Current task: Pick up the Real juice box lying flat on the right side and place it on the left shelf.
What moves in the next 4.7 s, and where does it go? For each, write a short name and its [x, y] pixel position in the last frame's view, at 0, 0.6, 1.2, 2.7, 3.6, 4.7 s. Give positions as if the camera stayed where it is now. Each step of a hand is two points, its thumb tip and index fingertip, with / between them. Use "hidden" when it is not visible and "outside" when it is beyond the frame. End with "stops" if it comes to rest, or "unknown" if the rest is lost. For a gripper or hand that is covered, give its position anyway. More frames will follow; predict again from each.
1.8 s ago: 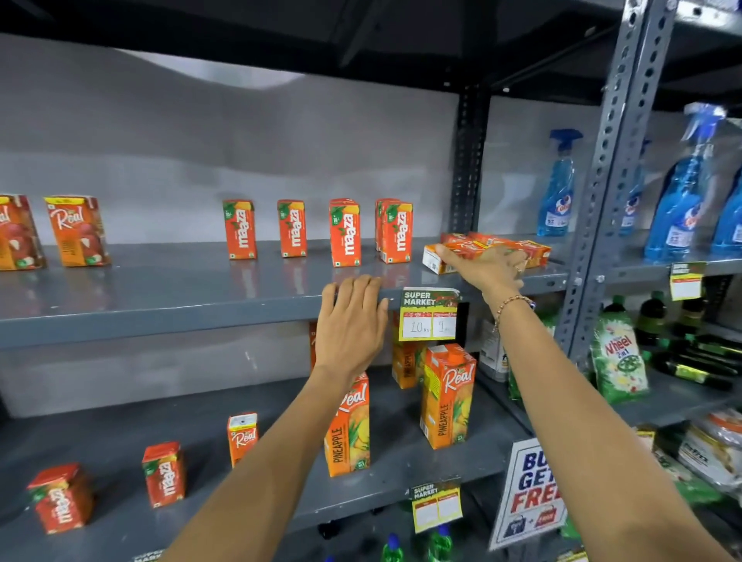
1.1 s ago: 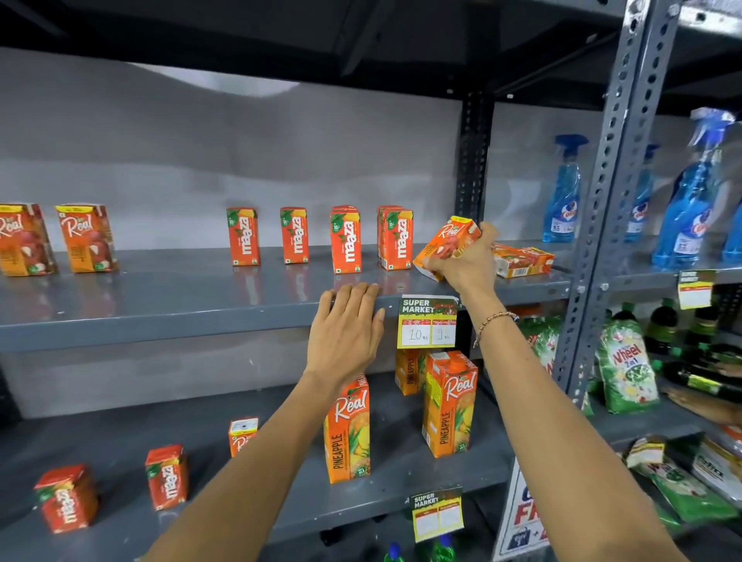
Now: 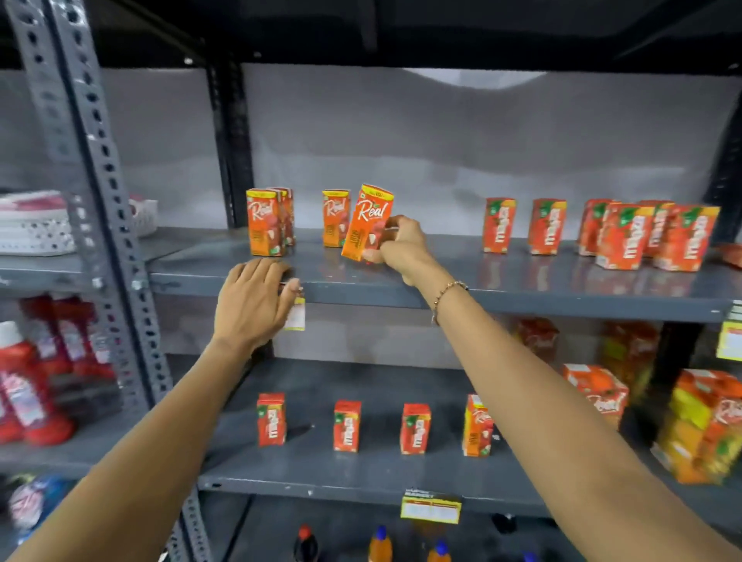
small orange Real juice box: [366, 222] [311, 225] stops
small orange Real juice box: hidden hidden hidden outside outside [373, 227]
left hand: [292, 276]/[279, 278] [262, 270]/[256, 278] [321, 281]/[321, 275] [708, 307]/[692, 293] [656, 307]/[630, 293] [331, 276]/[318, 277]
right hand: [360, 255]/[373, 230] [311, 249]/[326, 224] [416, 242]/[411, 234] outside outside [360, 250]/[386, 224]

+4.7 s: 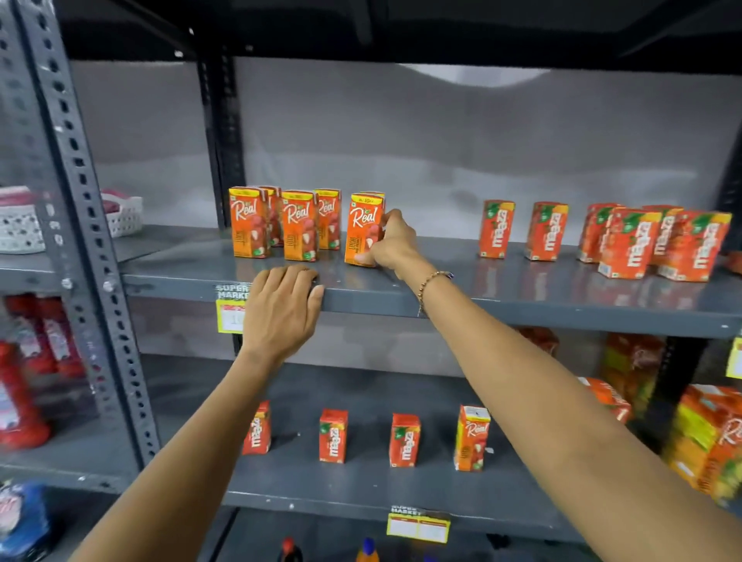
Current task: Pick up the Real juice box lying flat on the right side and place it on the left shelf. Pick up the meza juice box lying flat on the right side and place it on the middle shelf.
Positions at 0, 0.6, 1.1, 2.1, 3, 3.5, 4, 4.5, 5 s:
small orange Real juice box: [364, 228] [353, 228] stops
small red Maaza juice box: outside outside outside outside outside outside outside [736, 239] [515, 230]
left hand: [316, 280]/[303, 281] [314, 280]/[305, 280] [405, 287]/[398, 292] [687, 317]/[663, 301] [687, 318]/[660, 299] [686, 318]/[661, 300] [688, 320]/[659, 301] [575, 299]/[551, 295] [441, 294]/[426, 285]
right hand: [349, 253]/[378, 225] [340, 253]/[360, 223] [506, 268]/[508, 260] outside outside outside outside [724, 272]/[731, 258] [508, 264]/[519, 250]

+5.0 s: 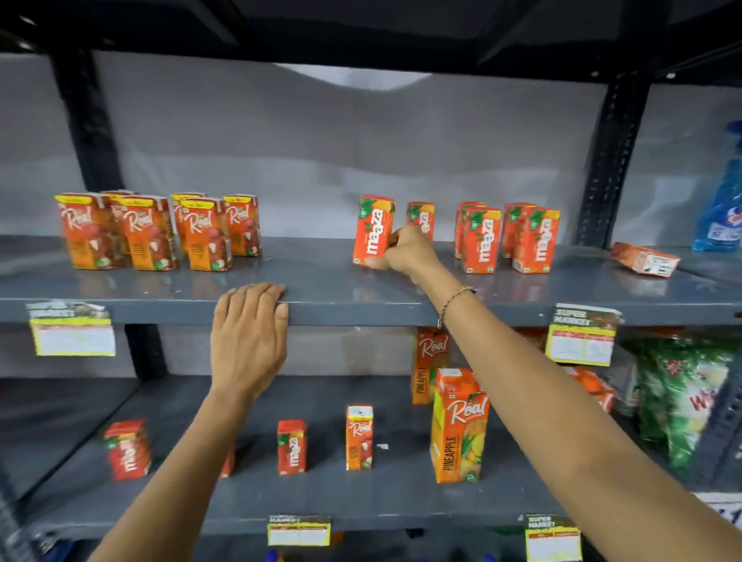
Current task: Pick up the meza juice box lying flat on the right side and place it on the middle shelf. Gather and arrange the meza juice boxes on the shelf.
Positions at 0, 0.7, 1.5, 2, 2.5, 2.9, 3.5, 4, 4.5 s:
small red Maaza juice box: [373, 231] [357, 236] [357, 237] [357, 237] [357, 237] [357, 237] [357, 237] [356, 235] [370, 232]
small red Maaza juice box: [645, 260] [645, 260] [645, 260] [651, 254] [655, 243] [532, 233] [409, 237] [410, 235] [426, 234]
left hand: [277, 300]/[272, 291] [281, 299]/[278, 294] [525, 304]/[510, 296] [525, 306]/[508, 295] [525, 308]/[505, 293] [409, 298]/[391, 289] [318, 300]/[308, 299] [367, 253]/[335, 241] [386, 254]/[348, 236]
right hand: [360, 265]/[378, 251] [362, 260]/[377, 250] [695, 246]/[700, 264] [659, 259]/[664, 264] [649, 269]/[657, 259] [528, 275]/[529, 250] [399, 262]/[416, 244] [388, 251]/[428, 230] [410, 253]/[442, 229]

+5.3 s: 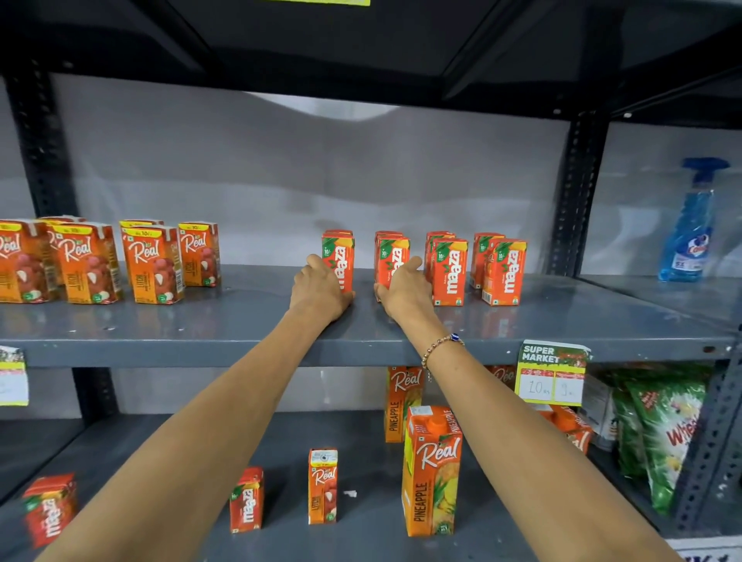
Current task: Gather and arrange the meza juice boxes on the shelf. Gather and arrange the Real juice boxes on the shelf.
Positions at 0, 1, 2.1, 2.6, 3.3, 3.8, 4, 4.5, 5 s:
small orange Real juice box: [88, 263] [88, 263] [88, 263] [87, 256] [124, 256] [122, 258] stops
small orange Real juice box: [153, 264] [153, 264] [153, 264] [162, 263] [190, 259] [187, 261] [186, 260] [179, 265] [175, 265]
left hand: [355, 293]/[320, 268] [354, 295]/[319, 270] [238, 278]/[235, 277] [104, 292]/[41, 262] [134, 285]/[87, 261] [131, 292]/[87, 262] [131, 291]/[89, 262] [129, 291]/[87, 263] [136, 292]/[89, 267]
right hand: [375, 286]/[409, 262] [373, 288]/[407, 269] [362, 279]/[382, 293] [121, 286]/[182, 263] [147, 283]/[200, 260] [145, 283]/[198, 259] [145, 283]/[198, 260] [154, 283]/[207, 270] [396, 294]/[446, 281]

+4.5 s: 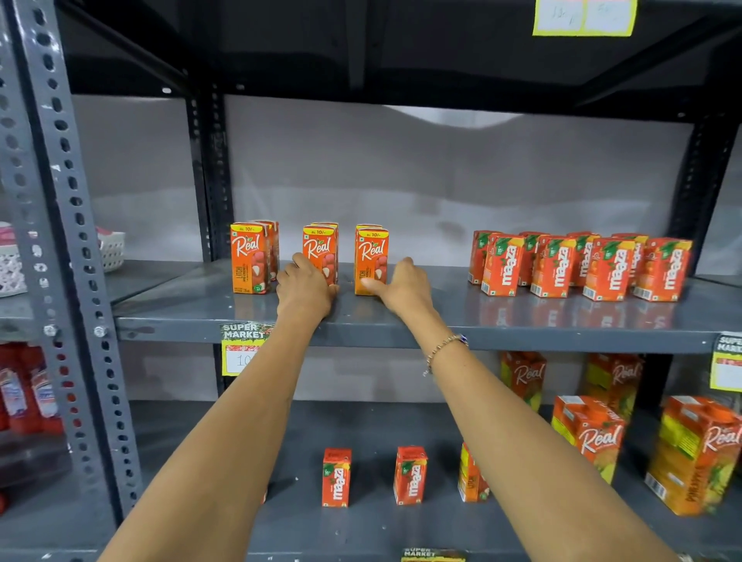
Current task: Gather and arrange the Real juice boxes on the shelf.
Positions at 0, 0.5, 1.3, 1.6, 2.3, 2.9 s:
left hand: [337, 285]/[299, 260] [338, 285]/[297, 264] [528, 278]/[484, 255] [518, 281]/[483, 259] [523, 280]/[485, 257] [522, 290]/[478, 272]
right hand: [362, 277]/[395, 267] [571, 289]/[619, 278] [539, 280]/[571, 267] [540, 279]/[567, 266] [589, 288]/[630, 270] [594, 289]/[623, 276]

